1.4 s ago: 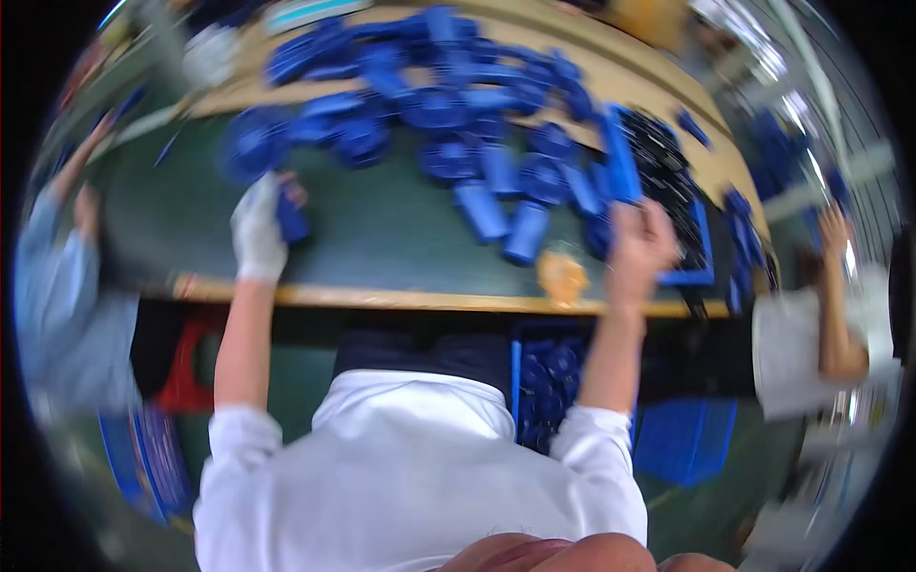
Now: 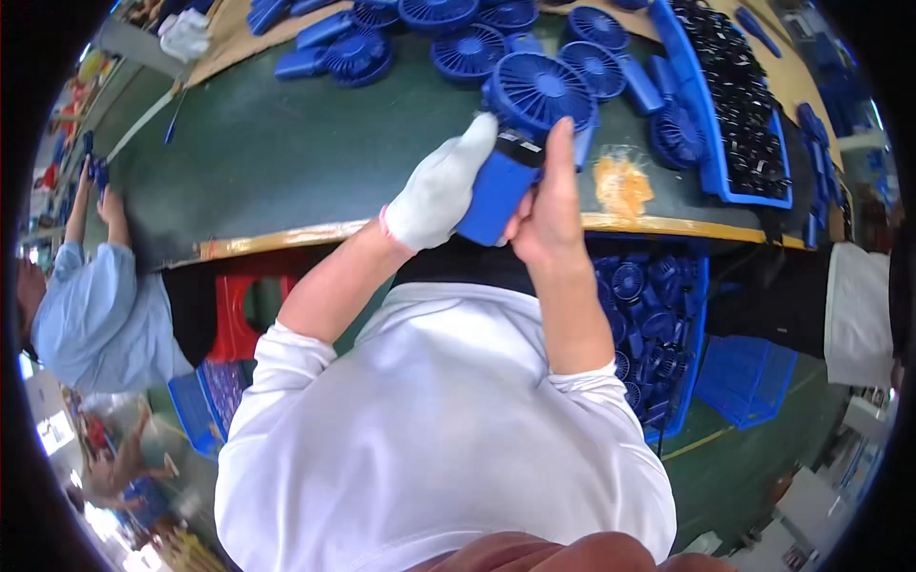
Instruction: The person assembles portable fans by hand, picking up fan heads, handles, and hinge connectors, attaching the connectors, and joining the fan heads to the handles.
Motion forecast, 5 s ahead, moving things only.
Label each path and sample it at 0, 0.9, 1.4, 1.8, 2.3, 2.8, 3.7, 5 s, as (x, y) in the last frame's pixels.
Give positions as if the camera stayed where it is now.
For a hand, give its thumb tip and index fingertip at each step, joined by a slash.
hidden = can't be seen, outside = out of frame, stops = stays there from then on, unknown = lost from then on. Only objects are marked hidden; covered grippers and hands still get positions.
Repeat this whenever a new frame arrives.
blue portable fan: (527, 132) (587, 242) (639, 334) hidden hidden hidden hidden hidden
blue portable fan: (342, 59) (342, 59) (342, 59) (372, 52) (360, 74) (388, 104) (296, 78) (542, 198)
left hand: (479, 113)/(518, 180) (544, 249)/(550, 263) (557, 304)/(563, 268) (385, 83)/(358, 34) (347, 106)/(332, 74) (389, 131)/(354, 122) (314, 97)/(339, 95) (497, 193)/(519, 204)
right hand: (562, 122)/(495, 157) (559, 275)/(568, 220) (646, 323)/(630, 323) (653, 310)/(650, 305) (726, 68)/(730, 74) (685, 26)/(698, 35) (506, 113)/(516, 72) (505, 219)/(523, 168)

